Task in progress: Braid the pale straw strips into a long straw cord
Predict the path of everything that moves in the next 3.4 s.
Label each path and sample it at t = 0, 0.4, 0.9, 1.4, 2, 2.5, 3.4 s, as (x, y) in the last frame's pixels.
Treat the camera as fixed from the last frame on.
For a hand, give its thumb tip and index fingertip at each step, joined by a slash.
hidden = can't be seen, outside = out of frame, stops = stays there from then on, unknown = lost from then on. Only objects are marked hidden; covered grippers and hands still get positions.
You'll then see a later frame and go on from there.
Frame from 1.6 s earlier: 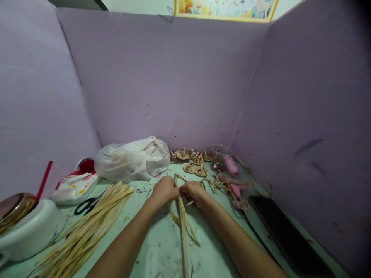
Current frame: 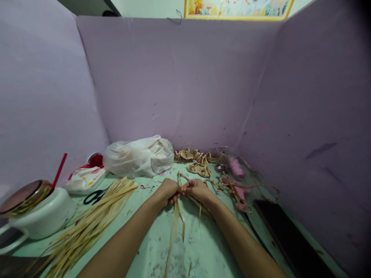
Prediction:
left hand: (181, 192)/(183, 194) (182, 192)/(181, 194) (180, 193)/(178, 194) (178, 195)/(178, 196) (180, 201)/(180, 202) (177, 189)/(178, 189) unknown
right hand: (184, 193)/(183, 192) (186, 193)/(186, 195) (183, 194)/(184, 198) (182, 193)/(183, 195) (183, 195)/(182, 196) (184, 192)/(187, 195) (183, 198)/(184, 201)

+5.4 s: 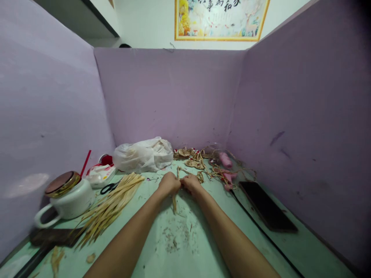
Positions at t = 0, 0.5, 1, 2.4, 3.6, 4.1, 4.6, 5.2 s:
left hand: (178, 187)/(177, 188) (176, 177)/(178, 178) unknown

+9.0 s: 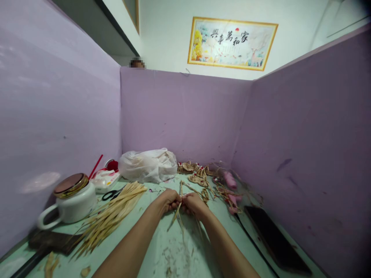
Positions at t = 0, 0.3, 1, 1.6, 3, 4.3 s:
left hand: (180, 202)/(179, 203) (181, 205)/(181, 206) (134, 186)/(135, 186) (138, 191)/(139, 191) (180, 199)/(177, 204) (183, 202)/(184, 204)

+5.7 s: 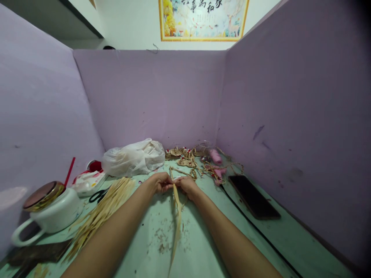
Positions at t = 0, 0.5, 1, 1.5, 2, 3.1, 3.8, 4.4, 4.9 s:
pale straw strip: (178, 215) (186, 213) (193, 212) (195, 211) (200, 215) (191, 217) (177, 211) (178, 202) (176, 202)

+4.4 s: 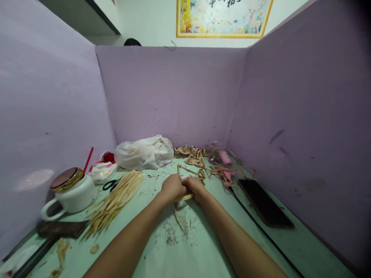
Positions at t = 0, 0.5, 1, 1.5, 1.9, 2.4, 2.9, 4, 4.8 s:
pale straw strip: (185, 198) (184, 198) (183, 213) (186, 223) hidden hidden hidden hidden hidden
left hand: (182, 190)/(182, 188) (179, 183)/(181, 184) (181, 186)/(179, 186) (180, 185)/(177, 185) (179, 185)/(176, 185) (180, 186)/(178, 188) (181, 190)/(181, 188) (182, 188)/(180, 187) (179, 187)/(178, 189)
right hand: (182, 184)/(182, 184) (181, 184)/(182, 185) (184, 186)/(182, 187) (182, 191)/(181, 193) (185, 179)/(186, 179) (182, 187)/(181, 188) (182, 186)/(184, 187) (185, 188)/(184, 188) (183, 185)/(182, 184)

